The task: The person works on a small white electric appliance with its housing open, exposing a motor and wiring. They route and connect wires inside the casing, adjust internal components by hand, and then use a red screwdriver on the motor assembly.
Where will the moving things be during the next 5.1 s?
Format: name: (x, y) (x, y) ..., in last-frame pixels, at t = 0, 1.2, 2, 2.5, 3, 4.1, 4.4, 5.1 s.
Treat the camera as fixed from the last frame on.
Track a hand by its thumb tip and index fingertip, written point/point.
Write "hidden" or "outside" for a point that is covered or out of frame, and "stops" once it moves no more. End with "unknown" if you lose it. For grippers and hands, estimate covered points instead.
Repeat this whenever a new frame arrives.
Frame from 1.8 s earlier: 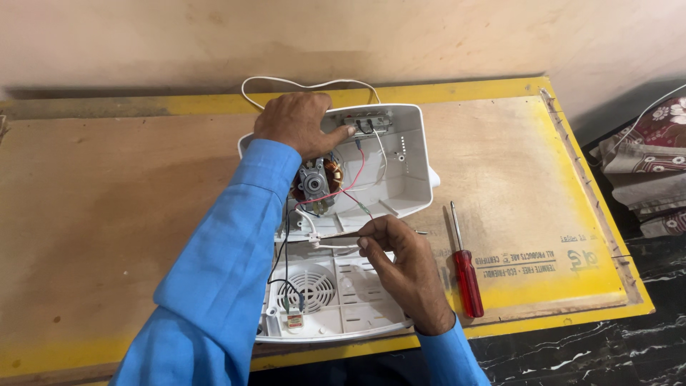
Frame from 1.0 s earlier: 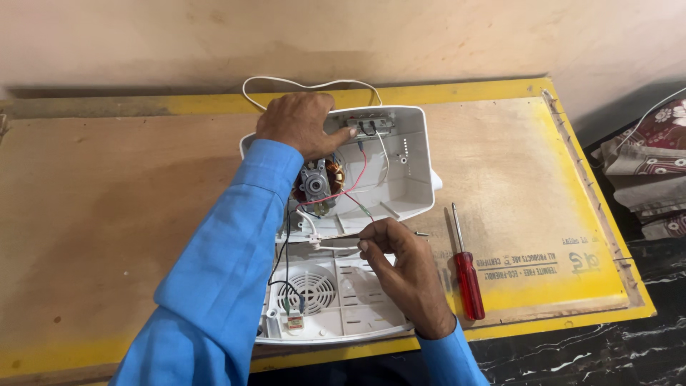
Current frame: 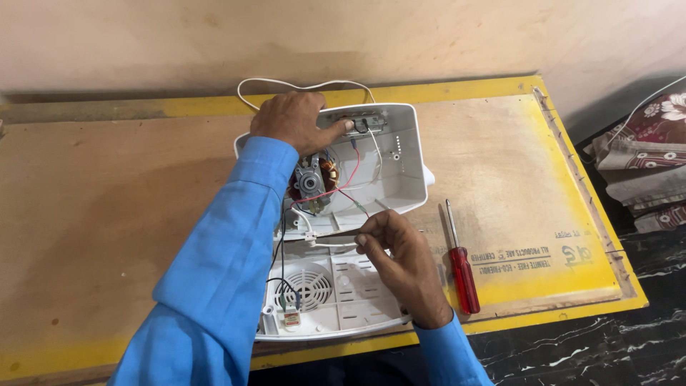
dark red wire with sleeved joint: (366, 212) (367, 197) (364, 198) (363, 198) (364, 198) (372, 195) (374, 190) (374, 196)
left hand: (350, 129)/(316, 123) (344, 139)/(314, 122) (327, 116)/(310, 123) (328, 116)/(309, 126) (322, 115)/(307, 125) stops
right hand: (358, 240)/(362, 238) (376, 179)/(375, 176) (374, 185)/(372, 170) (374, 186)/(371, 174) (375, 184)/(372, 176) (378, 166)/(379, 161) (385, 154)/(385, 150) (392, 165)/(394, 162)

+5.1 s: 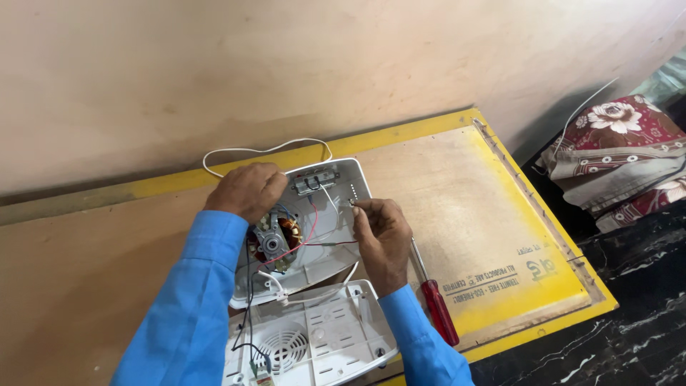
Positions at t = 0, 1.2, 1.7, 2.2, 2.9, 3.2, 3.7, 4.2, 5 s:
dark red wire with sleeved joint: (344, 242) (348, 240) (350, 238) (343, 239) (337, 236) (335, 235) stops
right hand: (355, 210)/(357, 207) (369, 207)/(369, 207) (372, 205)/(371, 204) (354, 207)/(354, 201) (344, 193)/(341, 184) (338, 190)/(337, 181) (332, 186)/(329, 178) (336, 183)/(333, 174) (338, 179)/(334, 172)

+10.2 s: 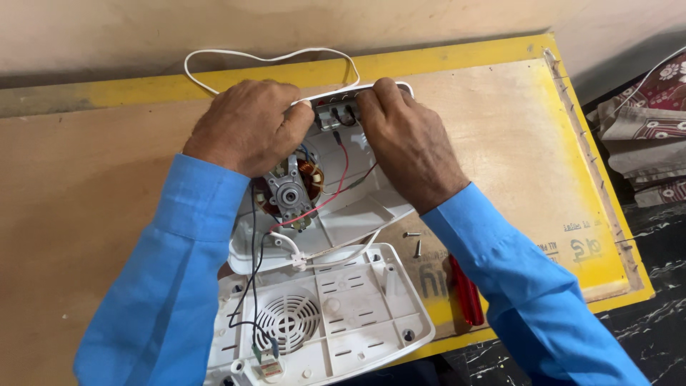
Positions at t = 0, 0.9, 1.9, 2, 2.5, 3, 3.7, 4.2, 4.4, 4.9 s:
left hand: (301, 108)/(287, 117) (303, 111)/(284, 113) (304, 108)/(295, 108) (303, 108)/(298, 107) (303, 109)/(299, 104) (295, 112)/(299, 104) (300, 109)/(293, 106) (300, 113)/(303, 109) stops
right hand: (375, 120)/(368, 103) (367, 118)/(369, 111) (366, 113)/(371, 107) (370, 113)/(371, 104) (365, 117)/(365, 107) (362, 112)/(356, 97) (374, 120)/(377, 114) (377, 121)/(372, 111) stops

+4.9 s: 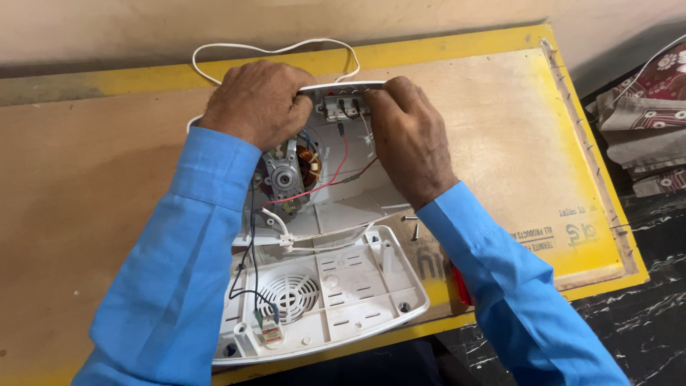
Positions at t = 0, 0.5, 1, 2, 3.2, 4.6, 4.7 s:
dark red wire with sleeved joint: (367, 167) (367, 172) (367, 170) (364, 168) (368, 164) (343, 173) (344, 173)
right hand: (375, 108)/(369, 97) (371, 110)/(371, 106) (368, 109)/(370, 103) (372, 108)/(366, 97) (369, 108)/(375, 104) (346, 116)/(352, 117) (347, 119)/(353, 118)

